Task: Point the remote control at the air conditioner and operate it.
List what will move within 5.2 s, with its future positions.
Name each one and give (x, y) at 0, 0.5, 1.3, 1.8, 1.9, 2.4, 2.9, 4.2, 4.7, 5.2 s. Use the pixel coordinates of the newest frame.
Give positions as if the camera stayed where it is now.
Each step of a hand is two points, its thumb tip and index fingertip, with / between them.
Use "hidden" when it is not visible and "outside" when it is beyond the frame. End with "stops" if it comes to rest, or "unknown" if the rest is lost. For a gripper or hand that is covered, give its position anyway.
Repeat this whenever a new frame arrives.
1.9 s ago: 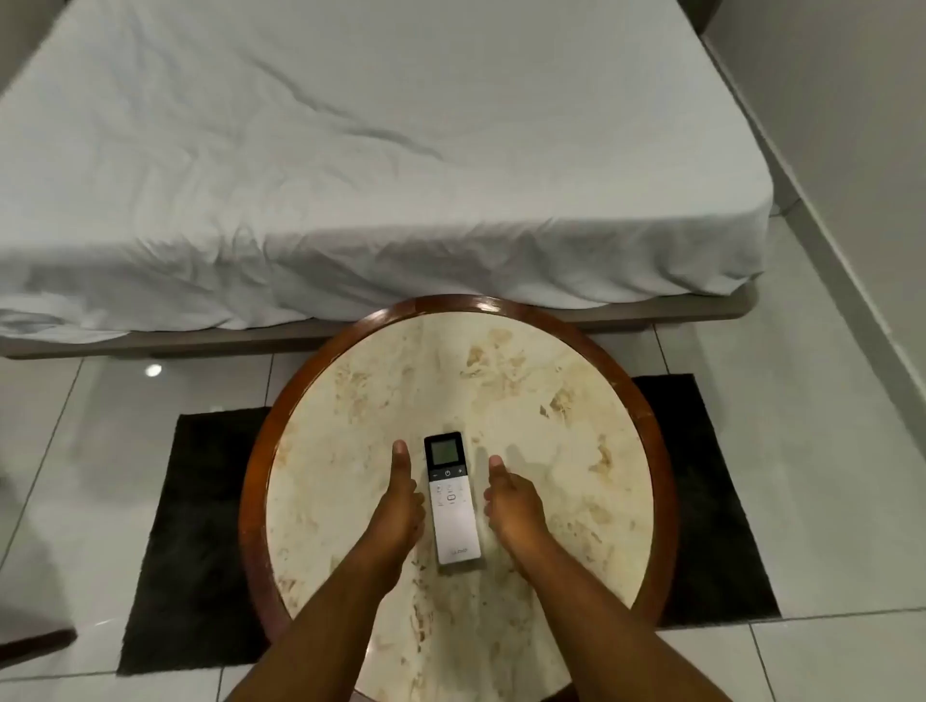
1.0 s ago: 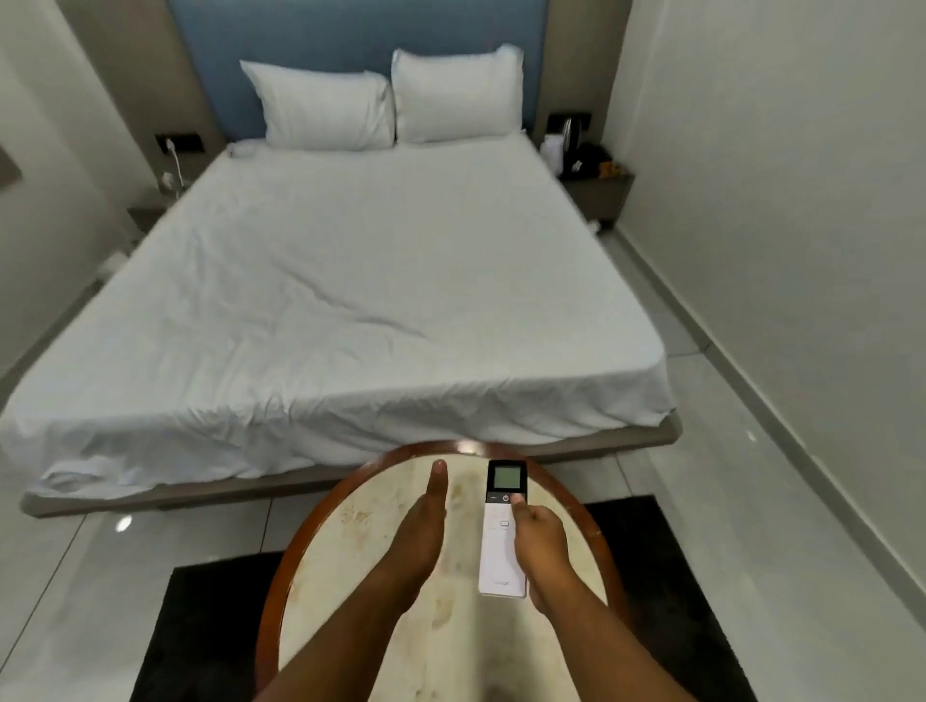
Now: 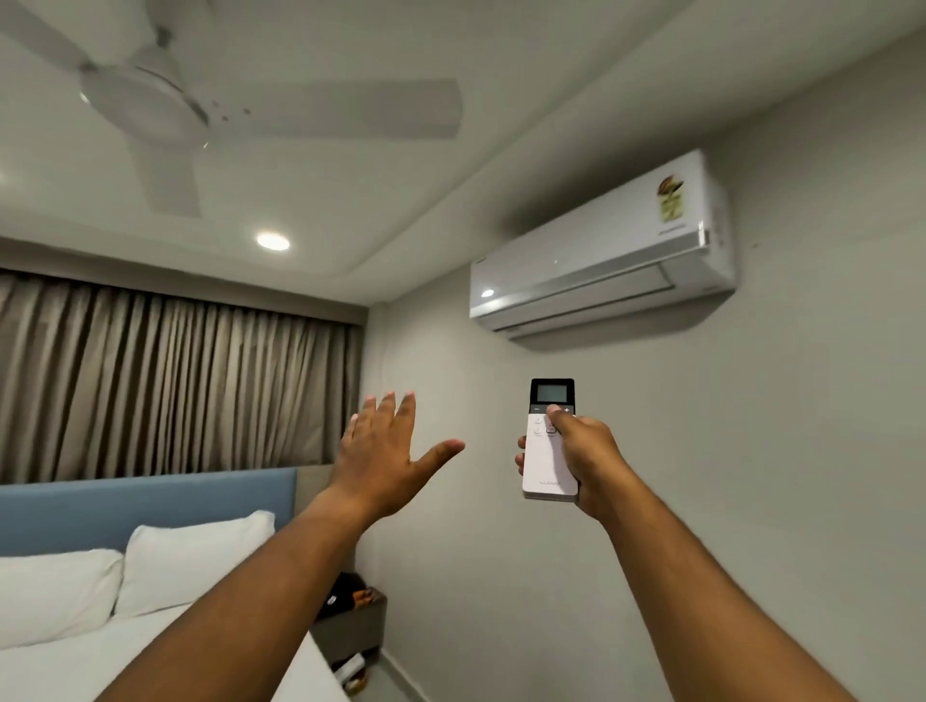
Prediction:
white and black remote control: (551, 439) (642, 383) (628, 379) (639, 373) (641, 374) (651, 374) (631, 381) (617, 379) stops
left hand: (460, 437)/(412, 381) (559, 378)/(500, 313) (555, 379)/(491, 301) (557, 385)/(492, 307) (559, 386)/(496, 308) (559, 385)/(499, 310) (542, 387)/(481, 311) (516, 384)/(457, 312) stops
right hand: (554, 408)/(542, 426) (635, 352)/(621, 373) (623, 362)/(611, 366) (634, 357)/(623, 361) (635, 357)/(626, 361) (644, 360)/(635, 361) (627, 365)/(618, 369) (613, 362)/(605, 367) stops

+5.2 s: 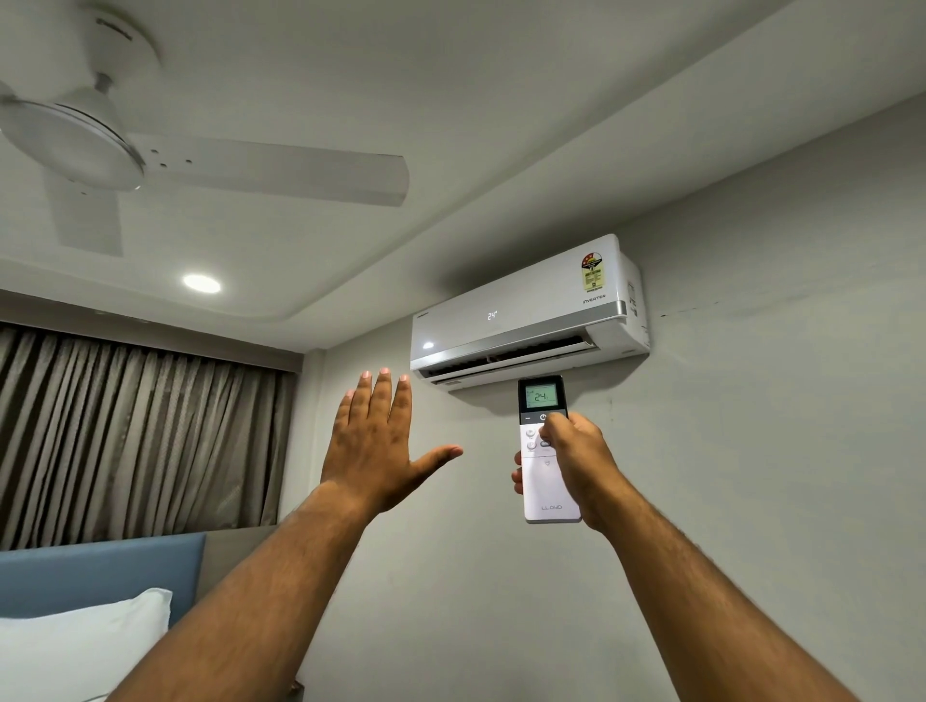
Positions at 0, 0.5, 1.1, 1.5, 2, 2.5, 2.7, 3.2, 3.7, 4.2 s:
left hand: (454, 447)/(398, 373) (452, 444)/(394, 369) (451, 437)/(392, 362) (451, 438)/(393, 361) (449, 440)/(390, 363) (445, 440)/(385, 363) (444, 441)/(386, 366) (442, 445)/(385, 370) (437, 446)/(381, 372) (434, 446)/(378, 372)
right hand: (544, 430)/(538, 435) (544, 429)/(536, 433) (546, 428)/(540, 431) (547, 425)/(541, 429) (546, 425)/(539, 428) (542, 431)/(535, 433) (540, 431)/(532, 435) (537, 434)/(530, 438) (533, 438)/(526, 442) (530, 441)/(521, 444)

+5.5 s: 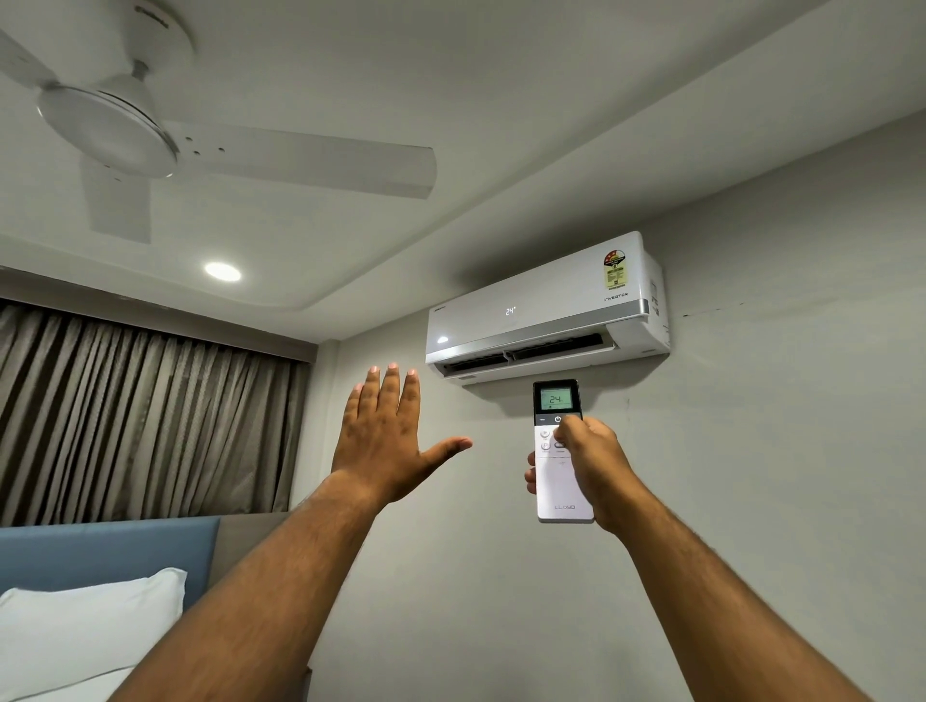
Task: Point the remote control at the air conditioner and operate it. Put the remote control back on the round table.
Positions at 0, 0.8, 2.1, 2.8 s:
white and black remote control: (561, 450) (526, 457) outside hidden
left hand: (463, 440)/(405, 367) (442, 413)/(406, 416) outside unknown
right hand: (560, 436)/(550, 437) (532, 437)/(516, 444) outside unknown

